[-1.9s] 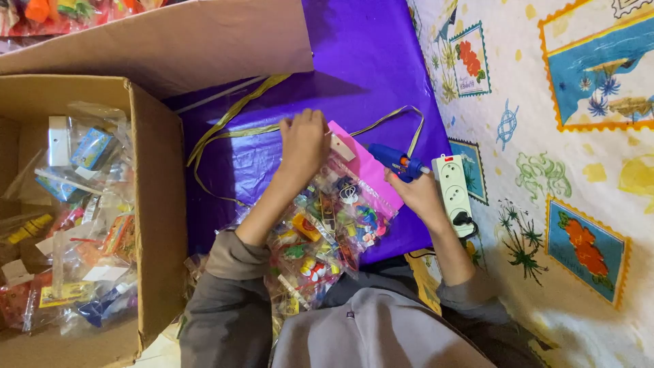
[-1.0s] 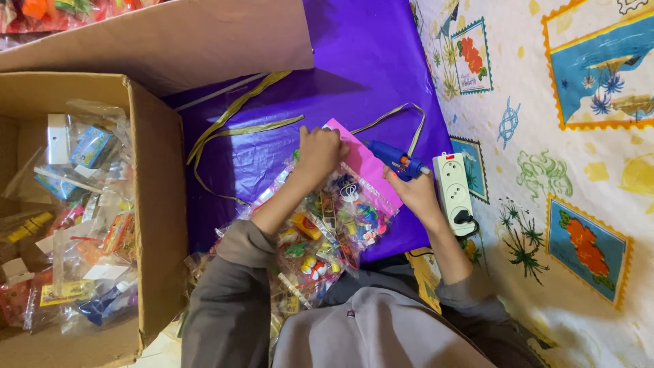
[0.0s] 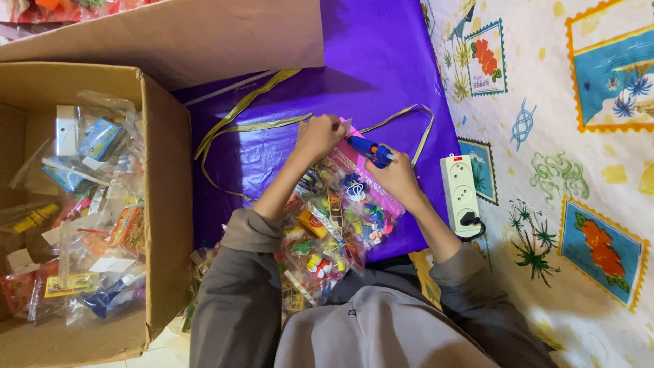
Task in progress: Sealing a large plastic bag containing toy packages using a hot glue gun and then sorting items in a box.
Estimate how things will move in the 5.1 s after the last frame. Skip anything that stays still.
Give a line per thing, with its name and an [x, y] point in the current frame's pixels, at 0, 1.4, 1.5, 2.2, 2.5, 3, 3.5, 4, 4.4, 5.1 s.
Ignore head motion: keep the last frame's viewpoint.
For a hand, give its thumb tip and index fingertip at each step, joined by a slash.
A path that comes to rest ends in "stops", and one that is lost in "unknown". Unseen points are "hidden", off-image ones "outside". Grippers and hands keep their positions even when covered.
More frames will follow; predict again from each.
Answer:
blue hot glue gun: [371, 151] [398, 162] [398, 163] [399, 171] [396, 173] [376, 160] [376, 158] [376, 159] [377, 159] [391, 163]
green toy packet with white header: [312, 172] [311, 161] [310, 162] [309, 157] [306, 156] [302, 151] [302, 153] [302, 152] [303, 152] [308, 161]
left hand: [344, 128]/[342, 132] [351, 157]/[349, 138] [352, 160]/[350, 137] [352, 156]/[344, 146] [352, 151]/[341, 143] [349, 139]/[342, 142] [348, 143]/[343, 144] [350, 144]/[343, 145] [347, 144]/[342, 144] [350, 154]/[348, 149]
right hand: [366, 164]/[376, 166] [392, 176]/[395, 174] [392, 176]/[395, 174] [394, 185]/[396, 186] [391, 187]/[394, 185] [370, 175]/[376, 169] [372, 171]/[380, 172] [372, 171]/[381, 174] [373, 172]/[383, 175] [387, 177]/[396, 177]

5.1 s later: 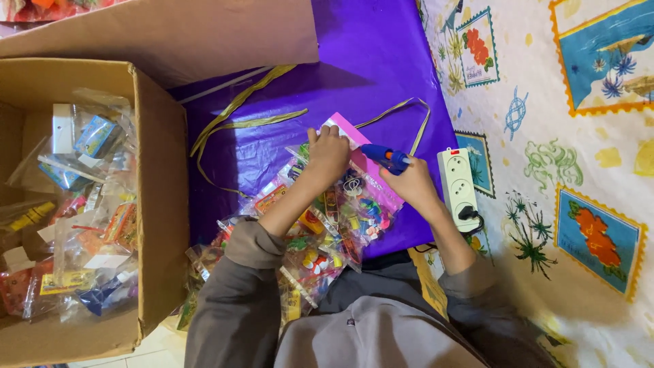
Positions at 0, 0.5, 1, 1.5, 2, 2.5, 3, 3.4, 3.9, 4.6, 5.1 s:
blue hot glue gun: [386, 157] [395, 160] [397, 164] [396, 163] [396, 166] [380, 161] [377, 159] [376, 158] [376, 159] [397, 166] [398, 167]
green toy packet with white header: [304, 157] [304, 157] [306, 156] [306, 156] [306, 153] [301, 146] [300, 144] [300, 143] [301, 147] [310, 159] [310, 159]
right hand: [382, 172]/[391, 172] [389, 174]/[395, 177] [393, 178]/[398, 182] [393, 176]/[399, 180] [393, 180]/[397, 180] [375, 175]/[380, 168] [373, 172]/[379, 171] [373, 172]/[381, 173] [375, 172]/[381, 171] [393, 180]/[399, 179] [394, 182]/[400, 178]

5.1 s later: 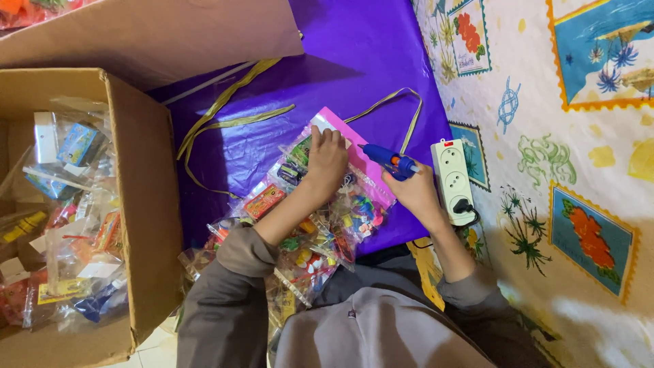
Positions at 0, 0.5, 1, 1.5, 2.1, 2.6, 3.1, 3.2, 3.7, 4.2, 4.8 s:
blue hot glue gun: [390, 162] [391, 162] [378, 162] [373, 158] [372, 158] [373, 158] [380, 159] [382, 159] [387, 160] [388, 162] [381, 163]
left hand: [339, 151]/[340, 144] [342, 150]/[344, 148] [341, 142]/[336, 142] [336, 144]/[334, 143] [336, 145]/[335, 143] [337, 145]/[338, 144] [337, 148]/[342, 146] [338, 149]/[342, 147] [341, 162]/[342, 158] [339, 154]/[343, 147] [337, 147]/[340, 149]
right hand: [387, 177]/[393, 173] [385, 178]/[391, 173] [371, 177]/[377, 167] [367, 172]/[374, 169] [368, 173]/[375, 174] [370, 173]/[379, 173] [375, 174]/[385, 175] [378, 175]/[386, 176] [380, 175]/[388, 176] [381, 177]/[386, 176] [376, 179]/[383, 178]

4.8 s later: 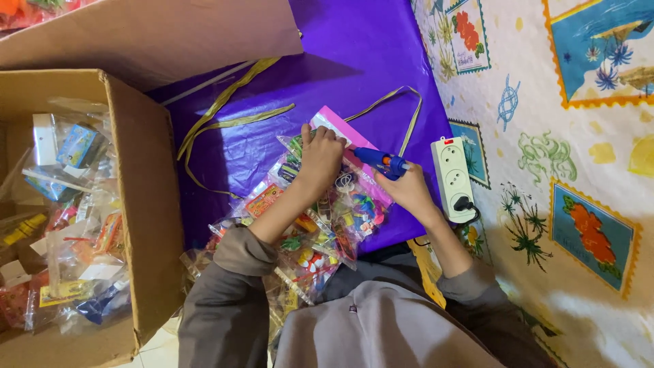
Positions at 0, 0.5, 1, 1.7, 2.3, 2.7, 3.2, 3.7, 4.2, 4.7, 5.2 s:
blue hot glue gun: [381, 162] [377, 160] [384, 160] [395, 163] [404, 165] [404, 165] [404, 165] [395, 167] [398, 167] [369, 176] [396, 156]
green toy packet with white header: [296, 152] [297, 152] [302, 154] [298, 155] [299, 157] [300, 157] [302, 156] [299, 153] [312, 143] stops
left hand: [338, 146]/[340, 147] [338, 148]/[342, 148] [343, 155]/[345, 150] [336, 149]/[339, 144] [342, 149]/[342, 143] [345, 148]/[339, 145] [345, 148]/[340, 143] [345, 150]/[341, 135] [316, 156]/[313, 141] [312, 161]/[308, 145] [307, 163]/[305, 146]
right hand: [377, 178]/[384, 176] [373, 175]/[381, 166] [382, 188]/[391, 162] [379, 173]/[378, 150] [359, 169]/[351, 146] [360, 170]/[354, 149] [361, 173]/[356, 153] [400, 190]/[402, 164] [401, 194]/[402, 160] [393, 199]/[372, 169] [390, 181]/[395, 149]

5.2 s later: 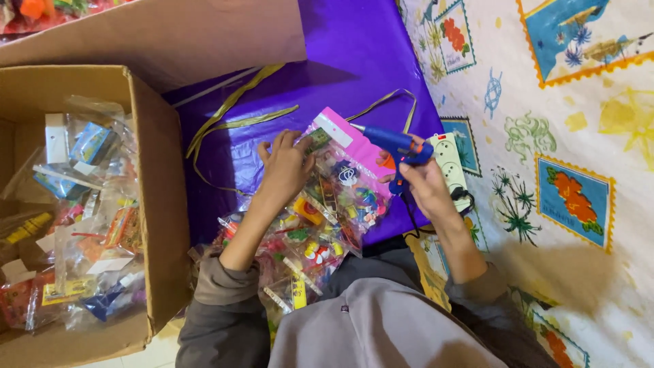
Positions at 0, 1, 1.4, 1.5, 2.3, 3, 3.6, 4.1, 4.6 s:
blue hot glue gun: [399, 146] [383, 115] [386, 109] stops
pink display card of bagged toys: [312, 218] [311, 219] [311, 218] [312, 216] [312, 221] [311, 216] [305, 219] [302, 235] [302, 235]
green toy packet with white header: [318, 139] [318, 139] [318, 139] [318, 139] [300, 152] [327, 137] [316, 142] stops
left hand: [314, 157]/[312, 142] [315, 160]/[310, 143] [316, 161]/[310, 142] [317, 159]/[312, 140] [339, 149]/[340, 137] [332, 150]/[331, 129] [192, 225]/[183, 207] [117, 290]/[121, 291] [128, 288]/[135, 302]
right hand: [396, 165]/[399, 136] [389, 113]/[389, 117] [393, 112]/[413, 101] [394, 111]/[411, 100] [360, 158]/[351, 148] [363, 154]/[354, 149] [283, 187]/[269, 184] [194, 226]/[177, 227] [120, 213]/[110, 213]

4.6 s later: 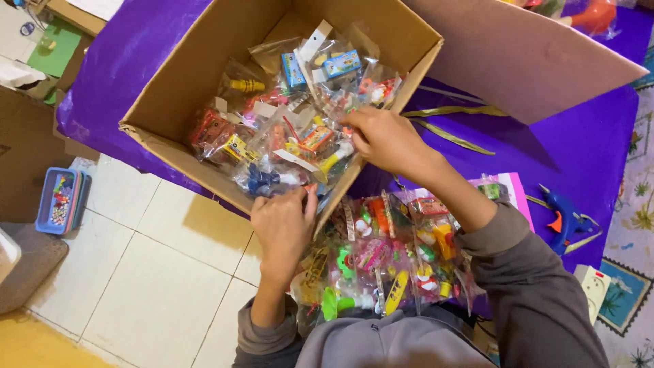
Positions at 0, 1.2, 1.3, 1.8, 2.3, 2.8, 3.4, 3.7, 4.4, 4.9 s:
orange box toy packet: [316, 139] [316, 139] [316, 139] [316, 139] [316, 139] [319, 133] [323, 125] [326, 120] [325, 127] [325, 127]
dark blue toy packet: [263, 181] [263, 181] [263, 181] [263, 181] [261, 181] [280, 114] [248, 143] stops
right hand: [354, 134]/[343, 128] [305, 150]/[273, 115] [307, 159]/[285, 132] [302, 159]/[297, 144] [280, 192]/[254, 169] [309, 129]/[285, 104] [300, 134]/[291, 135] [312, 167]/[301, 157] [310, 181]/[298, 166] [337, 108]/[341, 95]

